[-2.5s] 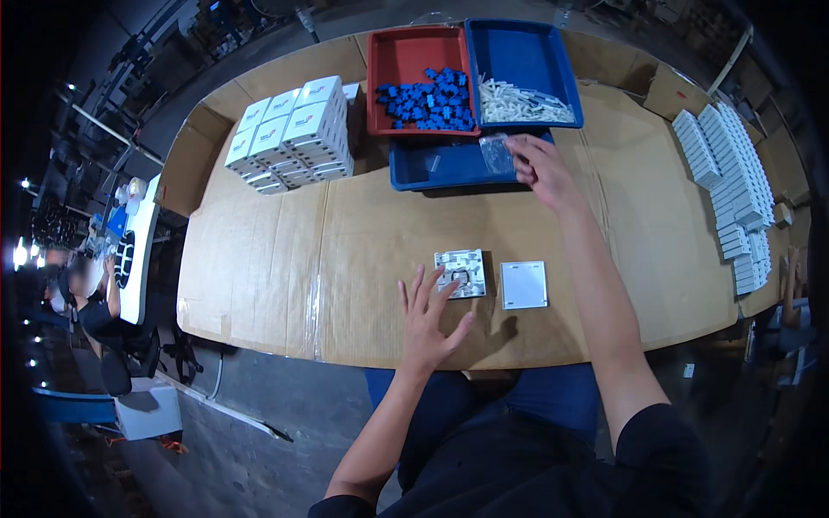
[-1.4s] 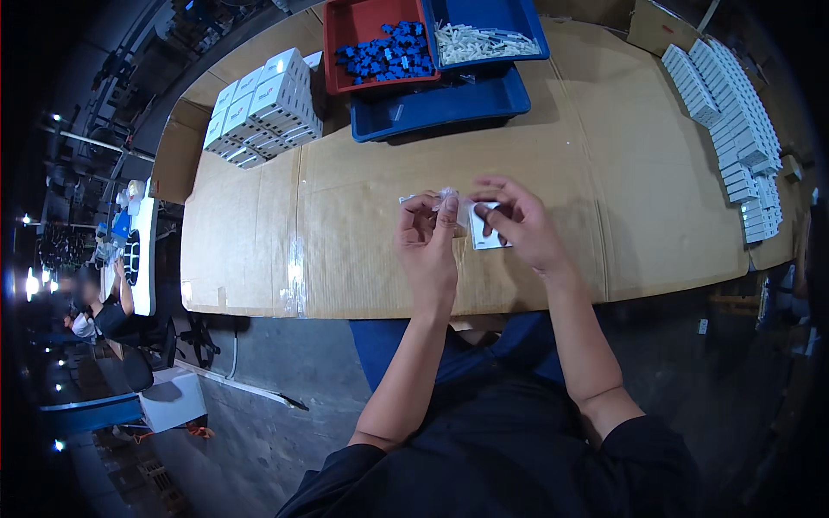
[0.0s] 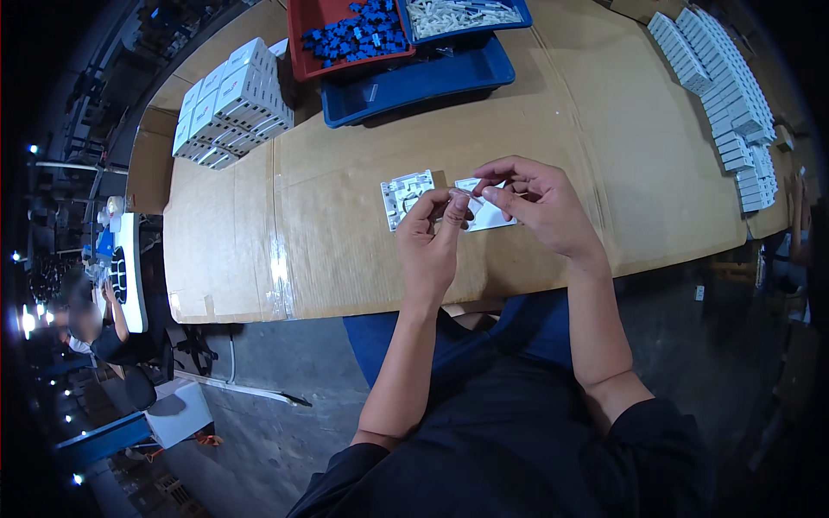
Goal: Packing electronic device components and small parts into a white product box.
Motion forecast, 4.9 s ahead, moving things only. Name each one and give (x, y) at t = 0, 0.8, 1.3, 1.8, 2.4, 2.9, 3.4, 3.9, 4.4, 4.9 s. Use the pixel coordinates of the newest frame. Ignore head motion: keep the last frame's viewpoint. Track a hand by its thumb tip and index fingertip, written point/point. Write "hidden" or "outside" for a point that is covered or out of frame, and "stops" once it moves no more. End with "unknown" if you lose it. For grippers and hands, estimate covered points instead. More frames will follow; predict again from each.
small clear zip bag: (469, 202) (457, 211) (453, 210) (441, 221) (450, 219) (456, 207) (460, 210) (470, 223) (465, 209) (458, 220)
left hand: (464, 200)/(466, 199) (444, 197)/(448, 198) (438, 196)/(444, 201) (423, 195)/(438, 196) (435, 201)/(448, 208) (450, 207)/(445, 206) (453, 209)/(454, 210) (462, 210)/(463, 209) (459, 209)/(455, 205) (447, 212)/(443, 209)
right hand: (488, 193)/(478, 177) (476, 202)/(467, 201) (458, 211)/(449, 197) (454, 224)/(446, 213) (459, 212)/(457, 204) (470, 203)/(467, 200) (471, 209)/(468, 204) (477, 218)/(478, 220) (470, 202)/(474, 205) (469, 224)/(464, 216)

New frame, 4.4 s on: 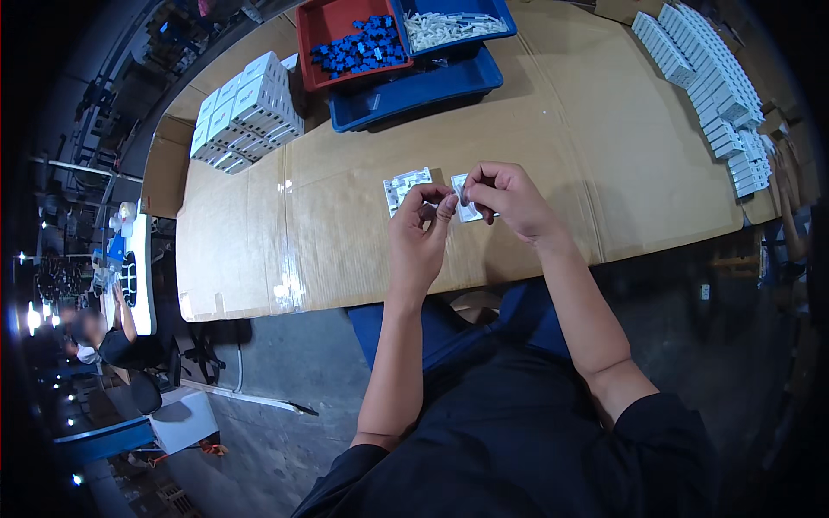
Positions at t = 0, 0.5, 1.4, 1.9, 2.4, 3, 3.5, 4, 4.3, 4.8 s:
small clear zip bag: (459, 198) (451, 207) (452, 204) (417, 226) (422, 236) (444, 214) (443, 200) (440, 215) (443, 246) (445, 245)
left hand: (452, 197)/(449, 196) (440, 199)/(438, 198) (443, 202)/(446, 193) (400, 212)/(410, 209) (402, 223)/(418, 219) (461, 223)/(451, 201) (450, 219)/(439, 187) (445, 218)/(447, 205) (425, 228)/(459, 234) (425, 226)/(459, 234)
right hand: (463, 191)/(466, 195) (462, 211)/(457, 203) (465, 217)/(461, 215) (436, 249)/(434, 241) (440, 263)/(437, 250) (471, 220)/(460, 210) (451, 209)/(451, 208) (477, 163)/(479, 167) (481, 72)/(481, 72) (476, 34)/(477, 34)

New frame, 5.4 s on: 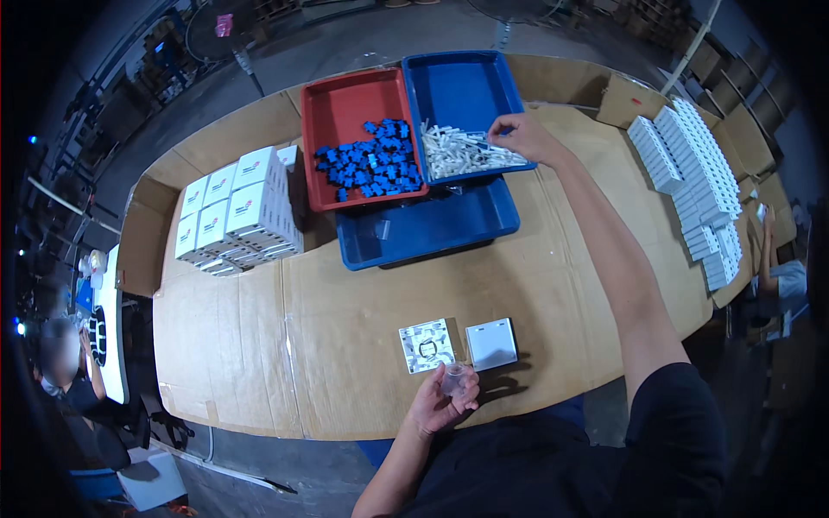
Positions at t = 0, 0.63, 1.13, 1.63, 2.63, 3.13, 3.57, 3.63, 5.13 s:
small clear zip bag: (453, 381) (472, 375) (479, 374) (472, 371) stops
small metal screw: (486, 137) (478, 346) hidden hidden hidden hidden hidden hidden hidden
white plastic wall plug: hidden hidden hidden hidden hidden (510, 221) (493, 344) (489, 347) (467, 355)
left hand: (437, 362)/(468, 374) (453, 352)/(489, 364) (465, 356)/(486, 362) (459, 358)/(478, 354) (451, 351)/(488, 361) (452, 348)/(488, 355) (459, 349)/(491, 354) (462, 351)/(490, 354) (465, 359)/(487, 360)
right hand: (491, 142)/(494, 141) (484, 341)/(480, 331) (487, 370)/(484, 364) (469, 364)/(463, 368) (506, 143)/(505, 140) (521, 228)/(516, 223) (501, 340)/(496, 334) (496, 346)/(493, 340) (481, 341)/(467, 342)

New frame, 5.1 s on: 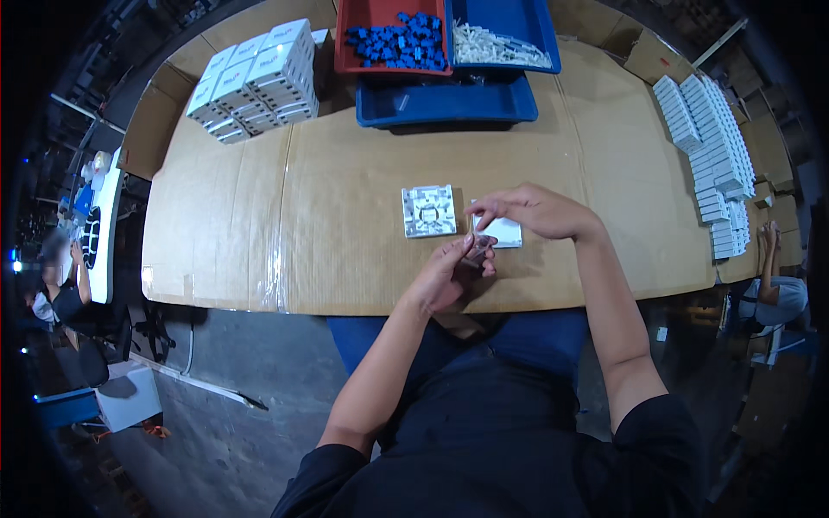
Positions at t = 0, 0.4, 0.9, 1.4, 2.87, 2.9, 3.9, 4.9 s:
white plastic wall plug: hidden hidden hidden (521, 95) (477, 233) (477, 234) hidden hidden
right hand: (491, 208)/(474, 214) (526, 68)/(525, 72) (510, 60)/(511, 57) (526, 98)/(521, 100) (484, 229)/(480, 234) (484, 227)/(479, 234) (513, 118)/(506, 122) (529, 36)/(525, 36)

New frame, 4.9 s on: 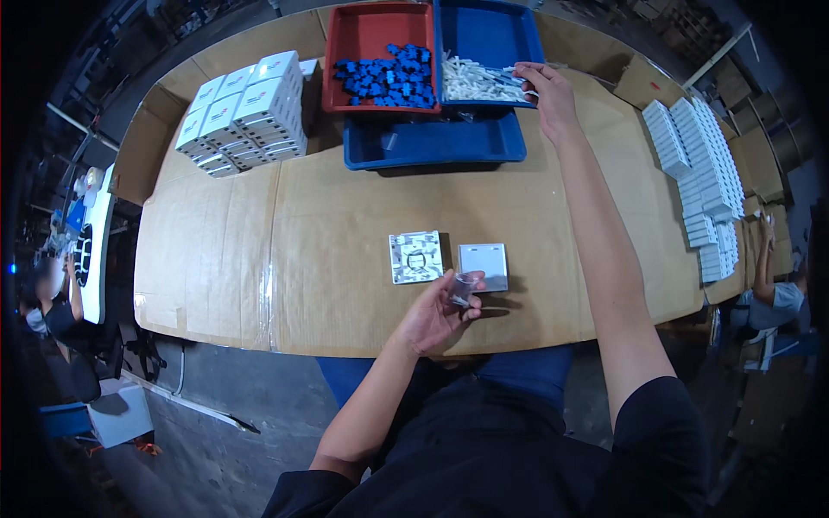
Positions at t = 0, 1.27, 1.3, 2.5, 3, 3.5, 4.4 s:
small clear zip bag: (464, 290) (463, 296) (463, 296) (459, 290) (458, 267) (465, 249) (491, 288)
thin clear plastic sleeve: hidden hidden hidden hidden (501, 77) (493, 216) (495, 278)
left hand: (446, 270)/(480, 275) (455, 274)/(476, 281) (455, 274)/(475, 282) (445, 271)/(479, 273) (436, 247)/(472, 246) (440, 227)/(480, 220) (468, 261)/(505, 259)
right hand: (520, 71)/(516, 70) (475, 292)/(470, 284) (474, 292)/(469, 284) (469, 78)/(472, 74) (516, 87)/(511, 85) (524, 205)/(524, 197) (508, 289)/(501, 275)

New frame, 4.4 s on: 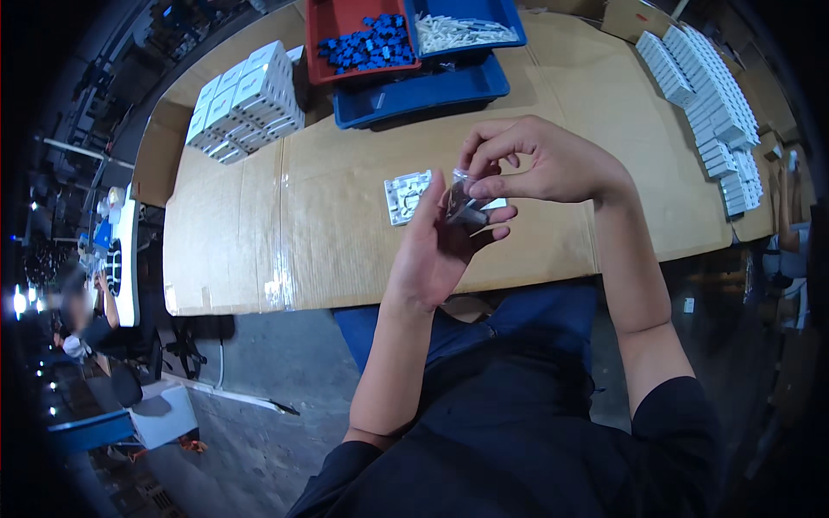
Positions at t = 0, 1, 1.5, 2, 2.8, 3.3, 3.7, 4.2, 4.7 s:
small clear zip bag: (465, 202) (459, 196) (459, 199) (457, 203) (461, 198) (455, 187) (453, 186) (434, 180) (431, 183)
left hand: (436, 178)/(478, 174) (441, 190)/(439, 184) (444, 192)/(442, 188) (449, 198)/(446, 192) (444, 188)/(447, 190) (418, 180)/(450, 182) (423, 198)/(429, 188) (414, 196)/(420, 191) (413, 192)/(410, 188)
right hand: (478, 197)/(473, 187) (466, 189)/(460, 174) (466, 186)/(464, 179) (467, 192)/(463, 187) (474, 180)/(468, 182) (480, 159)/(463, 165) (482, 169)/(462, 160) (445, 183)/(432, 153) (435, 197)/(422, 169)

